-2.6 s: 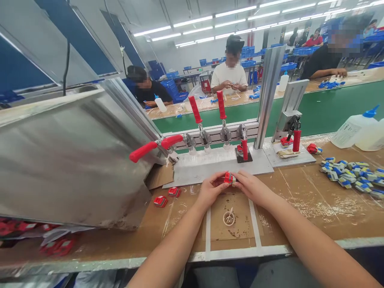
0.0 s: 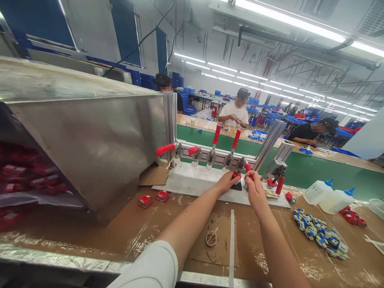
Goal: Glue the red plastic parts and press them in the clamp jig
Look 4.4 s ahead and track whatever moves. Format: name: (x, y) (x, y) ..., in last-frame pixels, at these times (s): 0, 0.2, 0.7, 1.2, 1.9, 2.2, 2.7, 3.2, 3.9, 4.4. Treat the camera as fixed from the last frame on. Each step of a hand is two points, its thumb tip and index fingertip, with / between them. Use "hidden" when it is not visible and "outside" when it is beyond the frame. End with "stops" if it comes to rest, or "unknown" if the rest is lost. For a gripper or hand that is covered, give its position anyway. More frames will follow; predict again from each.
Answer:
red plastic toy part: (249, 181) (249, 181) (249, 181) (249, 181) (249, 181) (249, 181) (249, 181) (249, 181) (249, 181) (290, 187)
red plastic toy part: (271, 183) (271, 183) (271, 183) (271, 183) (271, 183) (271, 183) (272, 183) (295, 184) (304, 182) (304, 182)
small red-handled toggle clamp lever: (248, 168) (246, 171) (246, 172) (244, 175) (240, 178) stops
large red-handled press lever: (280, 186) (280, 186) (280, 186) (280, 186) (281, 182) (300, 160) (293, 154) stops
right hand: (247, 177)/(244, 178) (244, 183)/(242, 183) (244, 184)/(242, 183) (237, 187)/(235, 187) (278, 187)/(285, 190) (299, 171)/(306, 168) (271, 184)/(277, 180) (293, 186)/(297, 186) (267, 187)/(266, 185) (278, 189)/(281, 185)

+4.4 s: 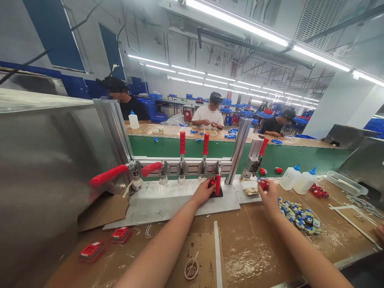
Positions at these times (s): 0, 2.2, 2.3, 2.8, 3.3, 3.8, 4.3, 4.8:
red plastic toy part: (121, 234) (123, 241) (133, 242) (191, 214) (195, 219) (196, 221) stops
thin glue applicator stick: (193, 263) (193, 263) (193, 263) (194, 266) (195, 263) (199, 252) (202, 217) (202, 221)
left hand: (216, 183)/(217, 180) (133, 244)/(126, 239) (143, 240)/(136, 235) (200, 215)/(198, 209) (196, 226)/(200, 218) (196, 229)/(200, 222) stops
right hand: (257, 185)/(259, 180) (268, 170)/(261, 169) (277, 177)/(269, 174) (196, 255)/(210, 248) (191, 262)/(204, 260) (199, 235)/(213, 241) (205, 211)/(211, 222) (205, 213)/(213, 223)

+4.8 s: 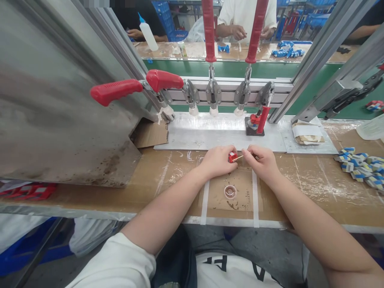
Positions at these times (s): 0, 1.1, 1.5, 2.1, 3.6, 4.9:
red plastic toy part: (233, 157) (233, 156) (233, 156) (233, 156) (224, 146) (226, 147)
thin glue applicator stick: (239, 158) (239, 157) (233, 188) (241, 156) (231, 188) (231, 188)
left hand: (233, 164)/(234, 157) (233, 163)/(234, 159) (233, 163)/(235, 158) (234, 164)/(235, 159) (230, 153)/(230, 149) (229, 155)/(230, 146)
right hand: (243, 151)/(252, 162) (245, 153)/(250, 164) (233, 184)/(250, 188) (247, 151)/(254, 163) (251, 161)/(255, 164) (294, 163)/(291, 155)

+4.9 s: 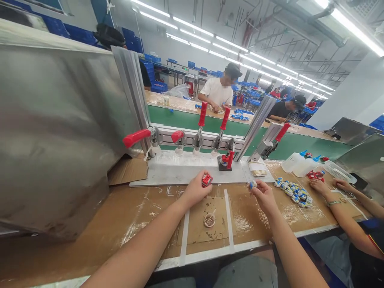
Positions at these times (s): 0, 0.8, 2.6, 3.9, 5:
red plastic toy part: (206, 180) (208, 183) (264, 167) (262, 162) (260, 164)
large red-handled press lever: (282, 133) (282, 133) (282, 133) (273, 163) (268, 164)
blue and white plastic insert: (252, 186) (269, 188) stops
left hand: (209, 187)/(210, 180) (210, 188)/(212, 181) (265, 171)/(261, 167) (265, 168)/(261, 162) (214, 187)/(212, 178)
right hand: (252, 188)/(250, 183) (219, 179)/(217, 176) (268, 165)/(262, 168) (268, 165)/(266, 168) (212, 217)/(221, 216)

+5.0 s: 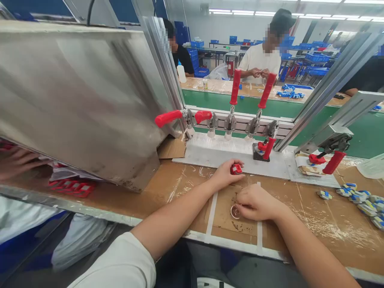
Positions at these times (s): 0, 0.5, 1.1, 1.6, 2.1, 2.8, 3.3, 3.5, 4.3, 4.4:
red plastic toy part: (236, 169) (238, 175) stops
thin glue applicator stick: (236, 208) (250, 183) (248, 172) (249, 173) (241, 207) (249, 173) (248, 174) (247, 193) (241, 205) (245, 202)
left hand: (244, 177)/(243, 166) (242, 184)/(245, 171) (242, 185)/(246, 171) stops
right hand: (238, 208)/(249, 211) (253, 178)/(264, 188) (252, 170)/(261, 181) (253, 172)/(264, 182) (245, 208)/(258, 207) (254, 169)/(261, 182) (252, 170)/(260, 183) (247, 187)/(262, 194) (242, 207)/(258, 205) (245, 196)/(261, 198)

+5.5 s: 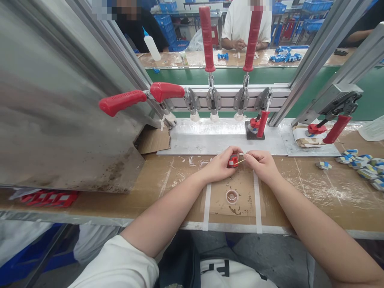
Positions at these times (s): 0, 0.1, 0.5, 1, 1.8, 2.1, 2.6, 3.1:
red plastic toy part: (233, 161) (233, 161) (233, 161) (232, 162) (232, 159) (232, 160) (228, 156) (227, 154)
thin glue applicator stick: (240, 162) (241, 160) (240, 162) (240, 162) (238, 193) (235, 195) stops
left hand: (233, 169)/(242, 155) (233, 169)/(241, 155) (234, 170)/(241, 154) (237, 173)/(241, 154) (240, 167)/(240, 150) (240, 168)/(238, 148) (237, 161)/(230, 141) (237, 159)/(232, 143)
right hand: (243, 156)/(257, 165) (244, 155)/(257, 164) (243, 157)/(256, 166) (246, 158)/(259, 167) (239, 185)/(258, 187) (233, 186)/(250, 185) (243, 166)/(231, 159) (326, 147)/(296, 152)

